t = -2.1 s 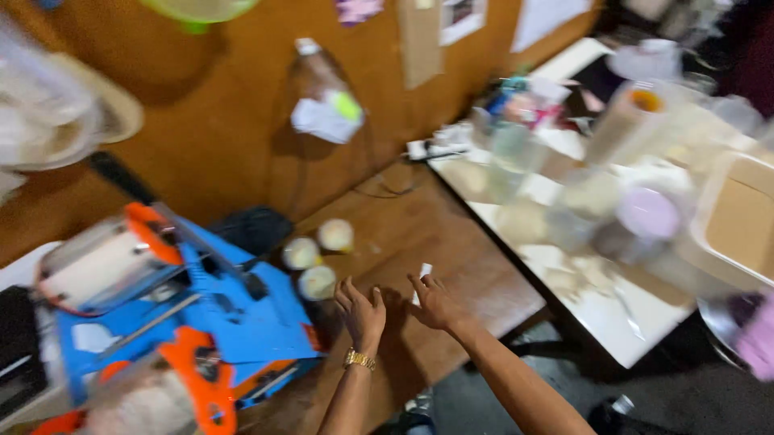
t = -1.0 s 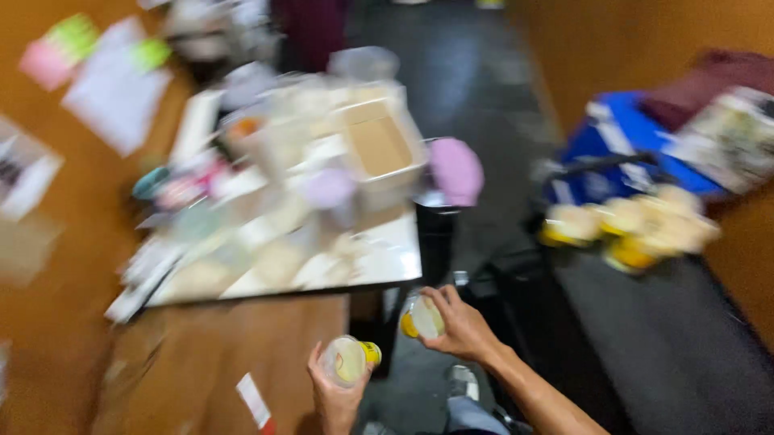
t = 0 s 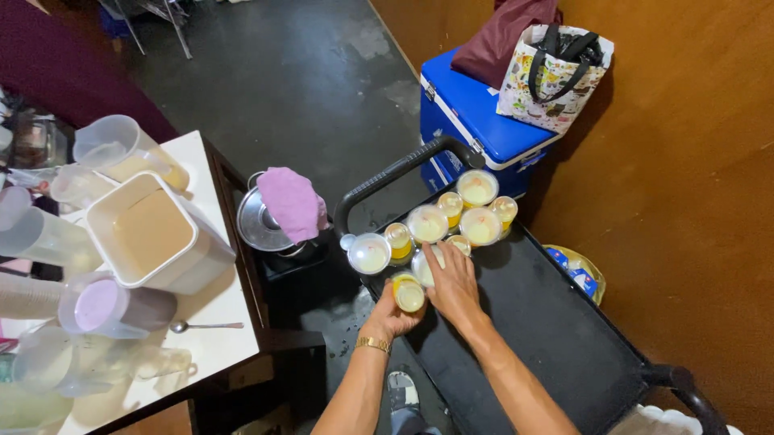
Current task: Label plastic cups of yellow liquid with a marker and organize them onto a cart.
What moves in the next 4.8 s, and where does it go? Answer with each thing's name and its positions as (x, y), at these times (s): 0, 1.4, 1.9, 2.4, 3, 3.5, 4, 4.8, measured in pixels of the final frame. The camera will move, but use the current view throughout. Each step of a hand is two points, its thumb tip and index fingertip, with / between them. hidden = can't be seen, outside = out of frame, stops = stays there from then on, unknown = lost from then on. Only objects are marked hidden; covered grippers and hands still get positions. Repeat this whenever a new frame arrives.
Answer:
sealed cup of pale yellow drink: (409, 295) hidden hidden (398, 280) stops
sealed cup of pale yellow drink: hidden outside outside (313, 345) (396, 231) (400, 240) stops
left hand: (390, 275)/(417, 282) outside outside (296, 380)/(270, 342) (367, 251)/(345, 238) (235, 432)/(228, 418) outside outside
right hand: (433, 284)/(428, 243) outside outside (296, 346)/(309, 327) (383, 245)/(398, 212) (259, 372)/(256, 354) outside outside

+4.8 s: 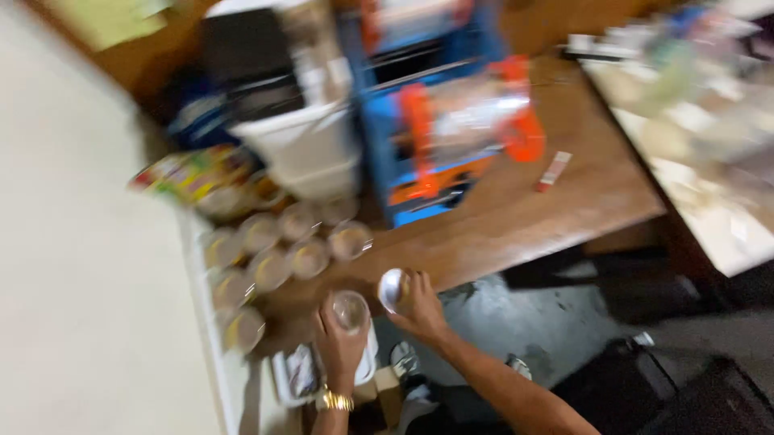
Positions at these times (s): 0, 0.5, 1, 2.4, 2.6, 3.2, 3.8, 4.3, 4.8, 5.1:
sealed cup of brown drink: (348, 311) outside outside outside stops
sealed cup of brown drink: (394, 290) outside outside outside stops
sealed cup of brown drink: (243, 329) hidden hidden hidden hidden (236, 318) (357, 304) outside outside outside
sealed cup of brown drink: (350, 240) (350, 240) (350, 240) (350, 240) (350, 240) (349, 234) (423, 268) outside outside outside
left hand: (371, 309)/(332, 288) (771, 434)/outside outside outside (586, 277)/(590, 264) (266, 300)/(206, 312) (372, 305)/(340, 287) outside outside outside
right hand: (395, 309)/(414, 267) outside outside outside (646, 280)/(649, 263) (327, 256)/(337, 220) (420, 276)/(443, 239) outside outside outside

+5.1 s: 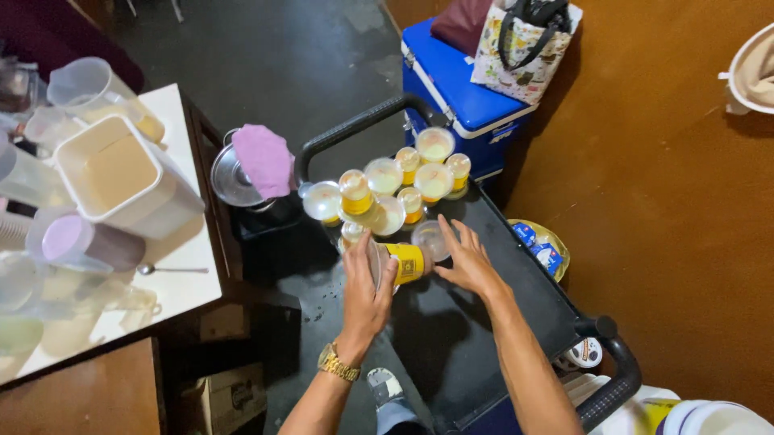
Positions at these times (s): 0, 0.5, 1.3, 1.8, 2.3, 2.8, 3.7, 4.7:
sealed cup of brown drink: (400, 263) (490, 208) (457, 224) stops
sealed cup of brown drink: hidden hidden hidden hidden outside outside (394, 308) (505, 199)
sealed cup of brown drink: hidden hidden hidden hidden outside outside (503, 220) (484, 212)
left hand: (395, 261)/(369, 229) (451, 230)/(444, 211) (314, 325)/(309, 302) outside outside outside (409, 325)/(377, 281) (471, 231)/(468, 210)
right hand: (436, 268)/(442, 214) (482, 216)/(496, 194) (333, 255)/(333, 232) outside outside outside (486, 230)/(523, 203) (495, 199)/(519, 183)

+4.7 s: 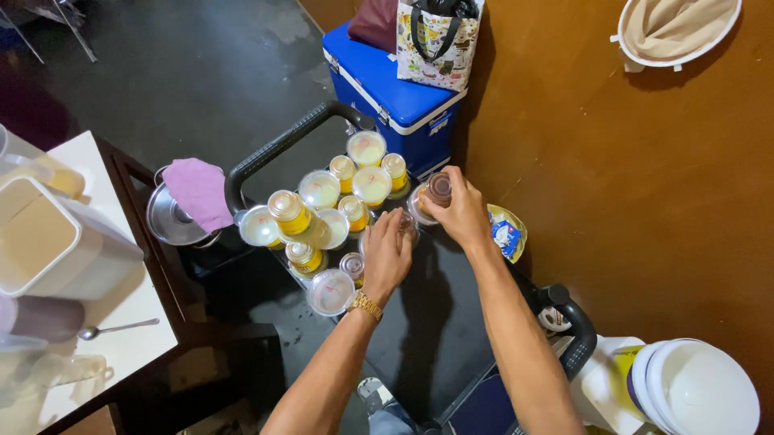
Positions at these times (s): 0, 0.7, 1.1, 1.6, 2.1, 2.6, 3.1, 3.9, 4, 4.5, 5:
sealed cup of brown drink: outside outside outside outside outside outside outside (337, 282) (349, 277) (377, 257) (374, 258)
sealed cup of brown drink: outside outside outside outside outside outside outside (385, 215) (385, 216) (388, 216) (391, 211)
left hand: (408, 232)/(402, 211) (396, 269)/(386, 235) outside/(150, 433) outside outside outside outside (332, 271)/(315, 260) (326, 260)/(344, 258) (368, 243)/(388, 241) (388, 275)/(360, 271)
right hand: (422, 197)/(442, 176) (405, 202)/(440, 155) outside/(112, 426) outside outside outside outside (389, 238)/(383, 189) (392, 239)/(385, 188) stops

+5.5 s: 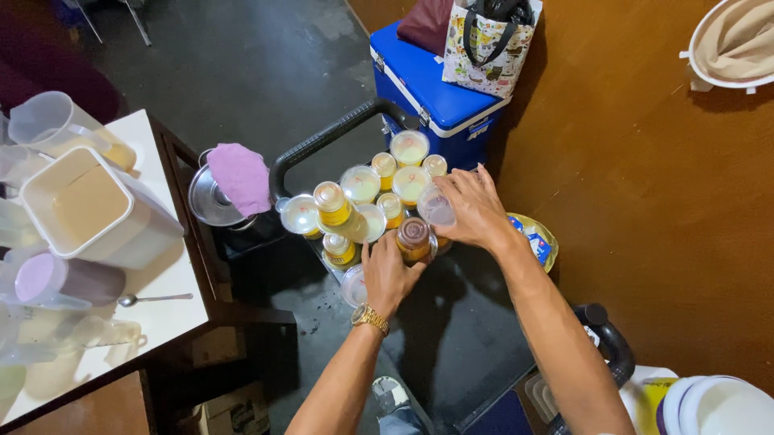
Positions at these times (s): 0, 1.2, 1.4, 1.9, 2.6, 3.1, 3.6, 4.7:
sealed cup of brown drink: hidden hidden hidden outside outside outside (274, 364) (340, 291)
sealed cup of brown drink: hidden hidden hidden outside outside (284, 422) (368, 263) (358, 257)
left hand: (424, 263)/(400, 232) outside outside outside outside outside (275, 369)/(316, 343) (375, 299)/(338, 272)
right hand: (438, 227)/(437, 179) outside outside outside outside outside/(273, 399) (371, 286)/(360, 235) (383, 300)/(377, 219)

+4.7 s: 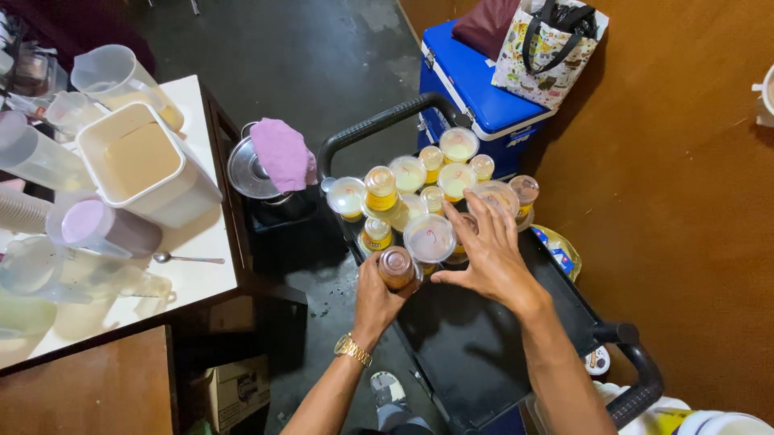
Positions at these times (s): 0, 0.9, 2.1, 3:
sealed cup of brown drink: (397, 268) (367, 287) stops
left hand: (418, 284)/(385, 253) (274, 372)/(251, 353) (437, 399)/(430, 366) (309, 409)/(296, 383)
right hand: (435, 283)/(444, 204) (252, 346)/(249, 307) (461, 404)/(464, 389) (343, 380)/(342, 364)

